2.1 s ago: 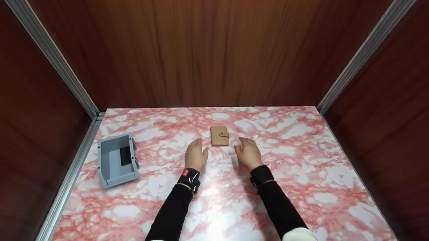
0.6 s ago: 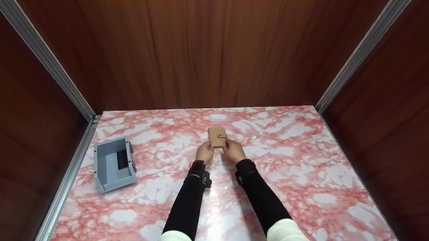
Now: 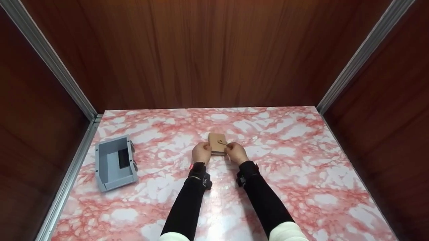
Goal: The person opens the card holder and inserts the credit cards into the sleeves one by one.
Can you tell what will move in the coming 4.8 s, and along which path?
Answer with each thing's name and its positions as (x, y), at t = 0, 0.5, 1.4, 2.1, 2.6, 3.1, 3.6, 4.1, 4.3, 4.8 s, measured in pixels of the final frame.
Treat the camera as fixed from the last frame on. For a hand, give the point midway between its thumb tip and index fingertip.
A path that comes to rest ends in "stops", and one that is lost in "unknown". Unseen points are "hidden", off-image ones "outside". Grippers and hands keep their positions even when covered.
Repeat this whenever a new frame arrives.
tan card holder: (218, 143) (218, 148) (218, 158) (219, 169) (219, 174) stops
left hand: (213, 143) (214, 149) (213, 160) (214, 171) (215, 176) (214, 177) stops
right hand: (230, 145) (231, 148) (232, 159) (232, 170) (233, 175) (233, 177) (233, 173) (227, 171) stops

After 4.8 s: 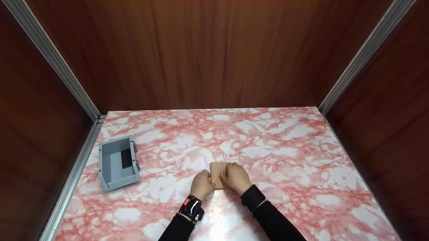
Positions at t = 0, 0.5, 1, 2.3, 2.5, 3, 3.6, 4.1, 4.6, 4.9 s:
left hand: (216, 179) (215, 180) (215, 180) (215, 180) (215, 180) (215, 179) (215, 179) (215, 179) (221, 170) (230, 170)
right hand: (228, 172) (229, 172) (229, 171) (238, 166) (241, 169) (244, 172) stops

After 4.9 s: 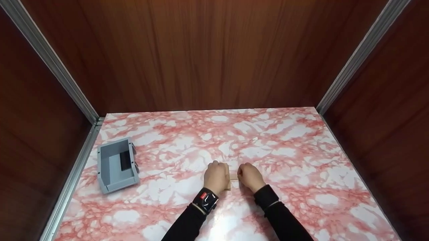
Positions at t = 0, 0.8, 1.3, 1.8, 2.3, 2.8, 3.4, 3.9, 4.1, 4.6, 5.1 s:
tan card holder: (227, 177) (220, 175) (220, 175) (220, 175) (221, 176) (219, 177) (215, 177) (213, 177) stops
left hand: (229, 171) (232, 172) (231, 173) (229, 170) (222, 167) (212, 171) (204, 170) (198, 175) (197, 176) stops

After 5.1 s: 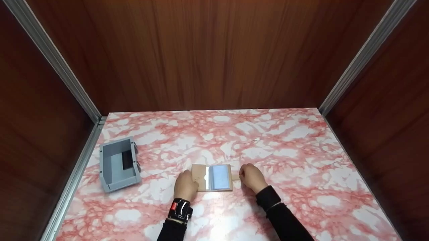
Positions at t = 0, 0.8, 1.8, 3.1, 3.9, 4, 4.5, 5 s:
left hand: (196, 178) (195, 178) (195, 178) (196, 177) (197, 174) (197, 172) (180, 161) (159, 149)
right hand: (245, 173) (245, 174) (242, 172) (233, 176) stops

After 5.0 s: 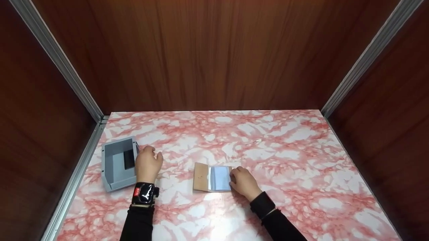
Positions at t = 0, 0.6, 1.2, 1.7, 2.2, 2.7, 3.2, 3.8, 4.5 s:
left hand: (160, 149) (133, 146) (129, 154) (130, 157) (131, 161) (131, 159) (132, 159) (130, 160) (129, 156)

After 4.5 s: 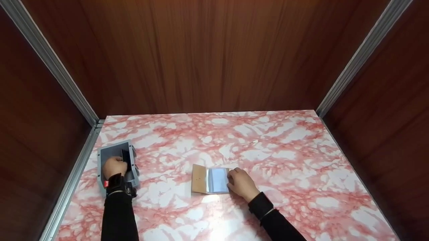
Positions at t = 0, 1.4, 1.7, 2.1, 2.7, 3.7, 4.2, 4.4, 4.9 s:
black credit card: (125, 159) (119, 152) (117, 150) (126, 141) (151, 138) (182, 155) (194, 166) (198, 169) (204, 175)
left hand: (125, 160) (116, 155) (114, 152) (123, 145) (146, 141) (178, 156) (191, 164) (194, 167) (200, 173)

